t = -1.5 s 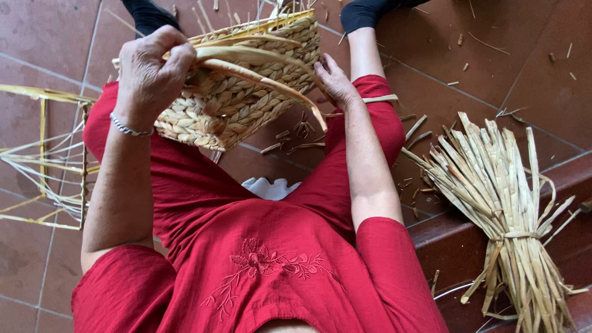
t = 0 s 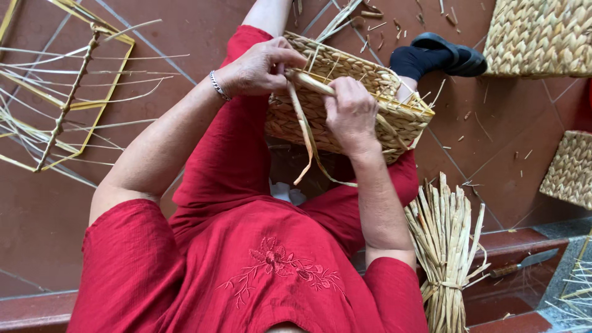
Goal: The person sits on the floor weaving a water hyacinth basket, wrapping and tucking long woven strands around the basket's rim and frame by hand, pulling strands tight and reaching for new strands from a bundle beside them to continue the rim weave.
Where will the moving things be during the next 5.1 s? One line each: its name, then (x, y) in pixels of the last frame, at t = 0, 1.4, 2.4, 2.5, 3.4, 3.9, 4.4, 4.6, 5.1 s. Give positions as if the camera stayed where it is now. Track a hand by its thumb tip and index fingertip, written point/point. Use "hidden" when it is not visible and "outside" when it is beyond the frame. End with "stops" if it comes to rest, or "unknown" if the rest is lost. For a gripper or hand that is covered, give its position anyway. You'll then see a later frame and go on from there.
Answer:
partly woven water hyacinth basket: (347, 100) (351, 106) (351, 101) (351, 100) (353, 104) (353, 105) (351, 106) (348, 108) (342, 117)
long water hyacinth weaving strands: (313, 97) (315, 104) (312, 104) (317, 99) (330, 95) (319, 101) (314, 109) (326, 114) (340, 122)
left hand: (291, 81)/(307, 64) (300, 69)/(306, 47) (298, 87)/(302, 72) (301, 88)/(301, 73) (296, 94)/(311, 87) (298, 95)/(305, 89) (311, 68)/(312, 62) (312, 66)/(309, 64) (301, 76)/(296, 73)
right hand: (323, 95)/(329, 86) (315, 99)/(325, 98) (330, 76)/(330, 58) (324, 69)/(330, 47) (335, 90)/(342, 67) (317, 83)/(335, 85) (318, 108)/(331, 110) (347, 121)/(350, 119) (402, 142)/(412, 141)

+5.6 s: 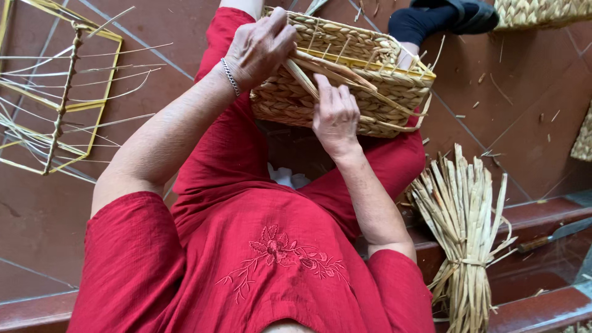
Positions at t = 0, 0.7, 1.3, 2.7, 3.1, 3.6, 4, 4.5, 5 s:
long water hyacinth weaving strands: (328, 79) (329, 55) (333, 54) (318, 68) (323, 79) (335, 83) (334, 81) (333, 77) (337, 66)
left hand: (294, 42)/(290, 33) (304, 50)/(304, 45) (302, 52)/(303, 28) (299, 79)/(303, 73) (304, 43)/(307, 39) (296, 49)/(305, 45) unknown
right hand: (315, 104)/(318, 73) (339, 74)/(343, 67) (315, 72)/(312, 61) (317, 56)/(336, 63) (326, 74)/(338, 83) (360, 103)/(366, 109) (371, 84)/(387, 72) (336, 91)/(342, 81) (351, 65)/(349, 60)

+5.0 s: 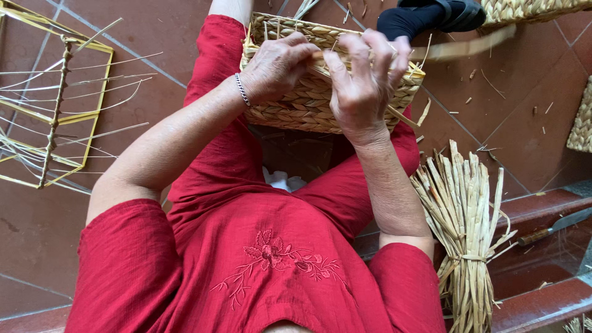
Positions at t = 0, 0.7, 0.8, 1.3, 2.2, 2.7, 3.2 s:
partly woven water hyacinth basket: (331, 76) (327, 80) (327, 81) (328, 80) (326, 85) (315, 100) (277, 87)
long water hyacinth weaving strands: (322, 67) (335, 79) (337, 83) (316, 74) (321, 82) (326, 97) (279, 86)
left hand: (309, 66)/(316, 51) (300, 65)/(299, 59) (300, 70)/(304, 65) (300, 72)/(300, 68) (302, 53)/(303, 47) (279, 57)/(285, 49) (230, 46)/(229, 38)
right hand: (334, 65)/(331, 60) (303, 84)/(303, 75) (304, 87)/(303, 78) (316, 73)/(329, 60) (339, 89)/(350, 95) (428, 141)/(435, 142) (426, 203)/(419, 202)

